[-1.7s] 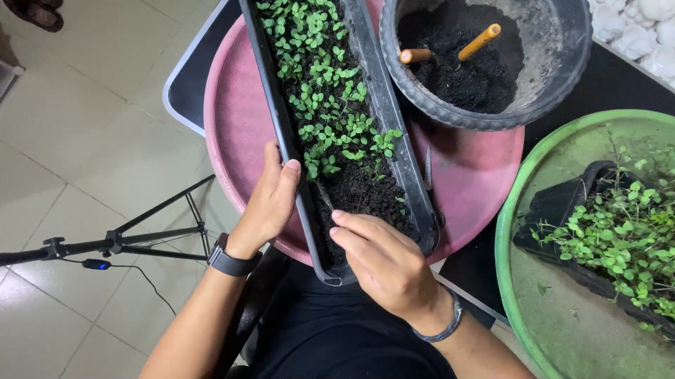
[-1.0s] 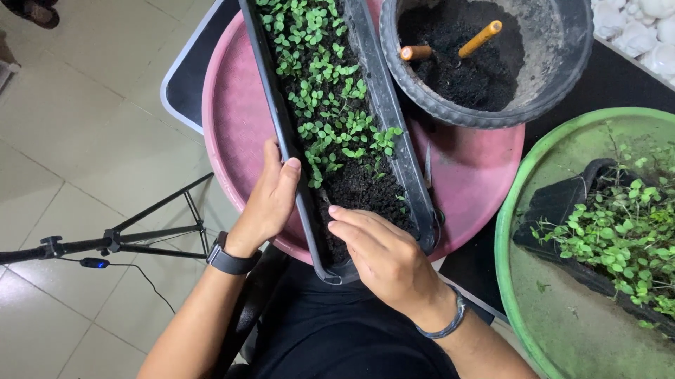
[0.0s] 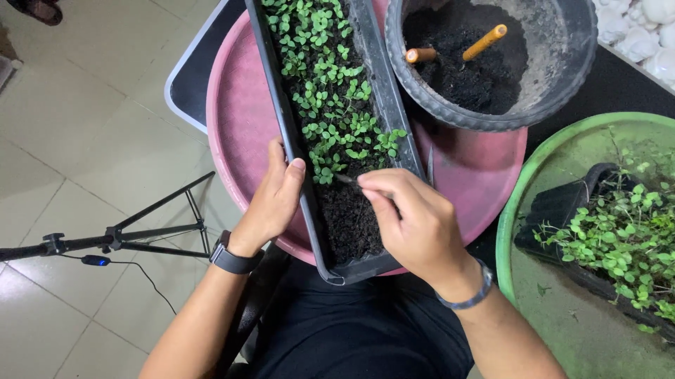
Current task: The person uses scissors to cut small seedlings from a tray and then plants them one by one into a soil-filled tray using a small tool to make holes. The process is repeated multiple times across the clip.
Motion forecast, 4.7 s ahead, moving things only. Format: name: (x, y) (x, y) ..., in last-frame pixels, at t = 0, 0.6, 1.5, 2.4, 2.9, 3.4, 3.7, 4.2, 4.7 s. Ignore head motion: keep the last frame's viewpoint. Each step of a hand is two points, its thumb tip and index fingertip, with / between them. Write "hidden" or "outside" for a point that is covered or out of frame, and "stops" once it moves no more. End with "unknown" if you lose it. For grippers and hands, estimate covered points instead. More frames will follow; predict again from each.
small thin metal digging tool: (353, 182) (354, 182) (342, 184) (331, 206) (327, 211) (338, 203) (345, 198) (356, 191) (348, 173)
right hand: (369, 185)/(358, 185) (368, 168)/(364, 172) (359, 189)/(346, 193) (345, 224)/(332, 220) (341, 227)/(328, 218) (336, 214)/(322, 208) (338, 214)/(323, 208) (377, 203)/(362, 199) (367, 173)/(351, 172)

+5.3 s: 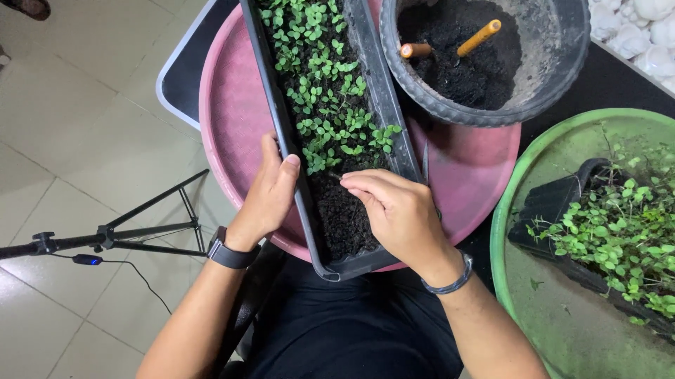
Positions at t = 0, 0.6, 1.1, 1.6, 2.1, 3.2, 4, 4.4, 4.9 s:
small thin metal digging tool: (337, 177) (395, 188) (408, 167) (370, 156) (369, 164) (356, 159) (359, 157) (350, 161) (347, 161)
right hand: (356, 182)/(340, 185) (423, 194)/(411, 194) (398, 160)/(395, 159) (379, 159)/(375, 162) (388, 163)/(377, 166) (367, 150)/(364, 153) (372, 146)/(369, 148) (357, 159)/(351, 163) (356, 155)/(351, 161)

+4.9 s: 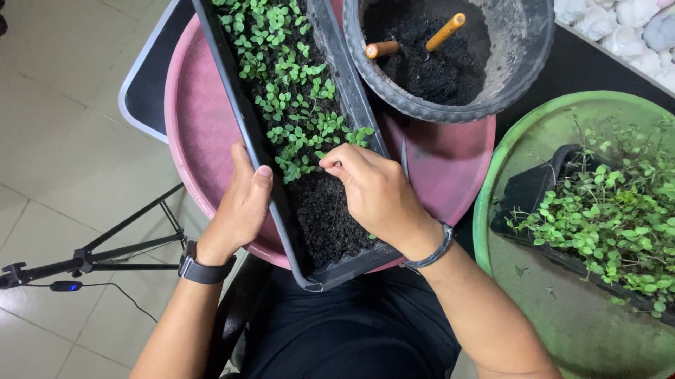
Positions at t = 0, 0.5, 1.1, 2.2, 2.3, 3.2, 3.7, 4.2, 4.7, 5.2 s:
small thin metal digging tool: (320, 168) (338, 166) hidden hidden hidden hidden hidden (328, 151) hidden hidden
right hand: (327, 163)/(324, 169) (351, 161)/(343, 165) (315, 159)/(325, 165) (321, 158)/(326, 166) (319, 158)/(323, 166) (336, 157)/(330, 166) (333, 158)/(330, 156) (339, 149)/(334, 149) (333, 158)/(325, 166) (325, 156)/(323, 170)

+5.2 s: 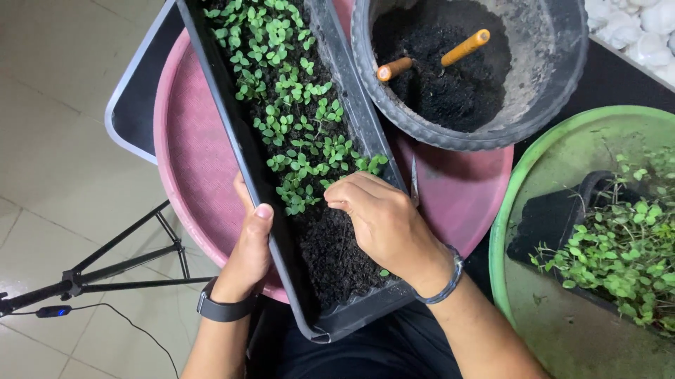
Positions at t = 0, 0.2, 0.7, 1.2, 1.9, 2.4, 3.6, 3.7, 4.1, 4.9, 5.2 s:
small thin metal digging tool: hidden hidden hidden hidden hidden (349, 199) hidden hidden (367, 195) (350, 220) (355, 217)
right hand: (329, 194)/(326, 208) (331, 195)/(328, 208) (329, 196)/(327, 208) (329, 195)/(331, 206) (327, 195)/(329, 209) (326, 195)/(328, 202) (328, 198)/(337, 213) (328, 197)/(336, 210) (392, 178)/(381, 182) (374, 222)/(369, 218) (383, 215)/(383, 219)

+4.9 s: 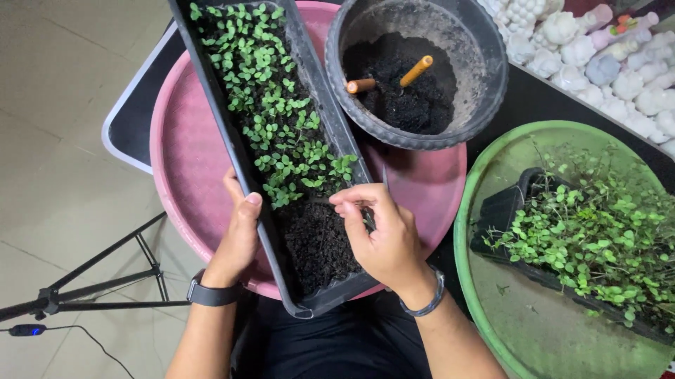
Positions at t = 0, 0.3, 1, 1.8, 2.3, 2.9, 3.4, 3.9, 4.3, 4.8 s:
small thin metal digging tool: (328, 201) (332, 199) (348, 190) (345, 182) (305, 193) (362, 181) (388, 211) (308, 190) (388, 171) hidden
right hand: (348, 202)/(344, 199) (356, 195)/(355, 199) (361, 186)/(362, 190) (358, 180)/(363, 178) (314, 186)/(313, 190) (371, 176)/(370, 173) (398, 201)/(407, 197) (313, 183)/(312, 178) (396, 180)/(400, 167) (408, 245)/(404, 238)

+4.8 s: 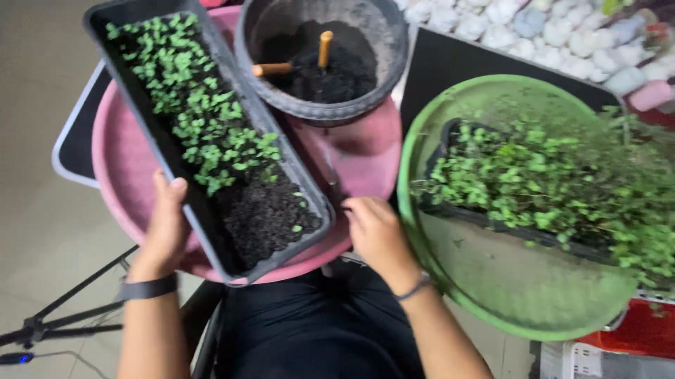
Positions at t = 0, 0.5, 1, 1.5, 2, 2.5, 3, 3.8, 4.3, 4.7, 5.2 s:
scissors with dark handles: (335, 184) (334, 175) (384, 226) (624, 275) (608, 252) (598, 260) (600, 263) (609, 239) (606, 244) stops
left hand: (192, 179)/(179, 160) (284, 254)/(281, 236) (413, 293)/(410, 265) (577, 203)/(589, 199) (563, 176)/(545, 170) (563, 178)/(572, 163) (583, 174)/(566, 178) (566, 174)/(556, 174) (579, 169)/(570, 172) (581, 180)/(568, 178) (585, 171)/(573, 173)
right hand: (347, 210)/(341, 204) (338, 200)/(340, 191) (406, 251)/(407, 260) (628, 314)/(654, 291) (623, 288)/(643, 261) (623, 295)/(636, 271) (620, 307)/(643, 268) (647, 274)/(656, 243) (645, 279)/(653, 247) (647, 278)/(654, 249) (647, 282)/(657, 253)

